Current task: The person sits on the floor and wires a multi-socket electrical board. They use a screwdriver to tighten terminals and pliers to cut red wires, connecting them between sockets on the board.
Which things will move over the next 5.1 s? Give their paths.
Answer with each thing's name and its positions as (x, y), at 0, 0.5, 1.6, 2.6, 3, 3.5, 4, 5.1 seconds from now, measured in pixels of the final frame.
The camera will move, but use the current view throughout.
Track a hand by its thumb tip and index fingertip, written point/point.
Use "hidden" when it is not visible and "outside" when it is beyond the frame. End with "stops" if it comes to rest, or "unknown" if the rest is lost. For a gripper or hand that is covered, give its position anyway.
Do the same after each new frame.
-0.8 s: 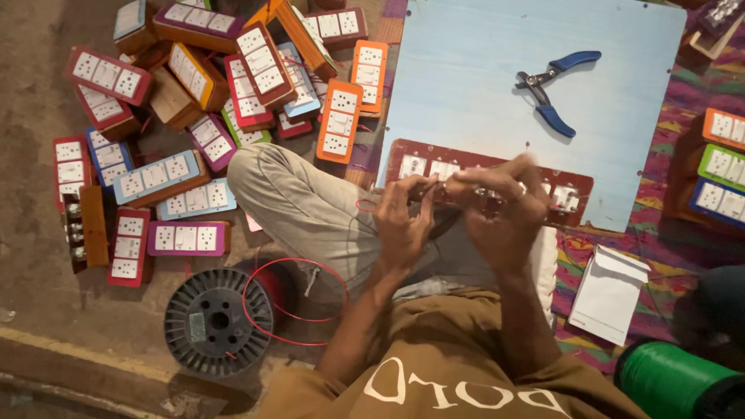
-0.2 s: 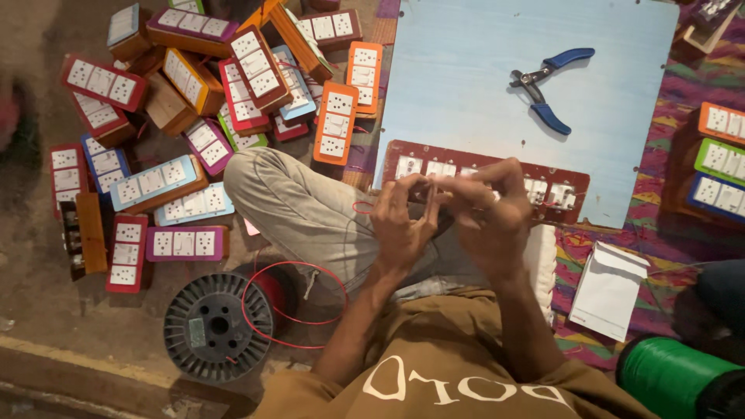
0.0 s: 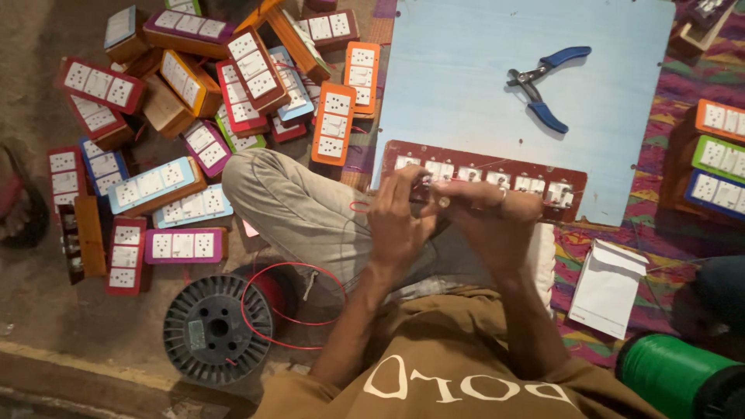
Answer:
blue-handled pliers: (537, 83) (538, 74) (404, 212) (463, 227) (463, 210) (468, 203) (518, 131) (548, 104)
yellow-handled screwdriver: (463, 190) (463, 145) stops
red wire: (359, 207) (358, 209) (394, 190) (409, 185) (422, 181) (426, 182) (419, 180) (400, 177)
left hand: (433, 200)/(422, 172) (436, 189)/(432, 177) (390, 194)/(386, 186) (408, 187)/(393, 187) (426, 177)/(409, 182) (433, 199)/(428, 180) (441, 193)/(413, 182) (382, 145)/(381, 143)
right hand: (439, 197)/(445, 181) (499, 95)/(503, 73) (397, 223)/(397, 229) (445, 223)/(466, 197) (452, 218)/(477, 165) (463, 220)/(467, 174) (496, 154)/(553, 108) (504, 269)/(527, 251)

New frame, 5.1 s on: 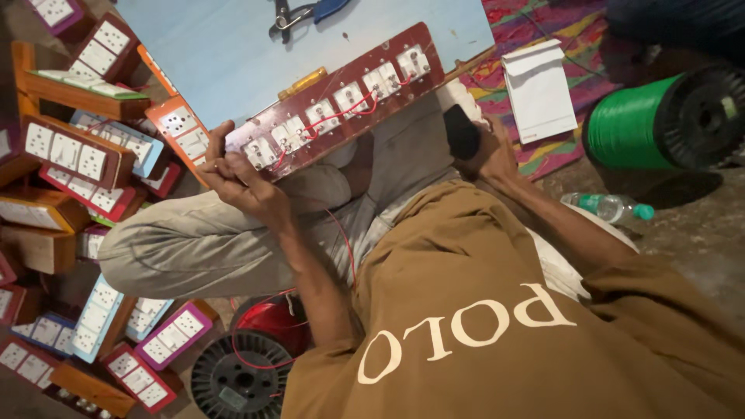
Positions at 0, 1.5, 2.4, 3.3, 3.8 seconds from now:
red wire: (275, 166) (287, 181) (293, 174) (308, 181) (308, 170)
left hand: (229, 153)/(230, 149) (237, 178)/(247, 167) (301, 164)/(271, 176) (306, 172)/(282, 191) (307, 162)/(285, 172)
right hand: (456, 160)/(466, 129) (327, 75)/(336, 69) (297, 144)/(283, 132) (287, 190)/(274, 174) (305, 138)/(270, 138)

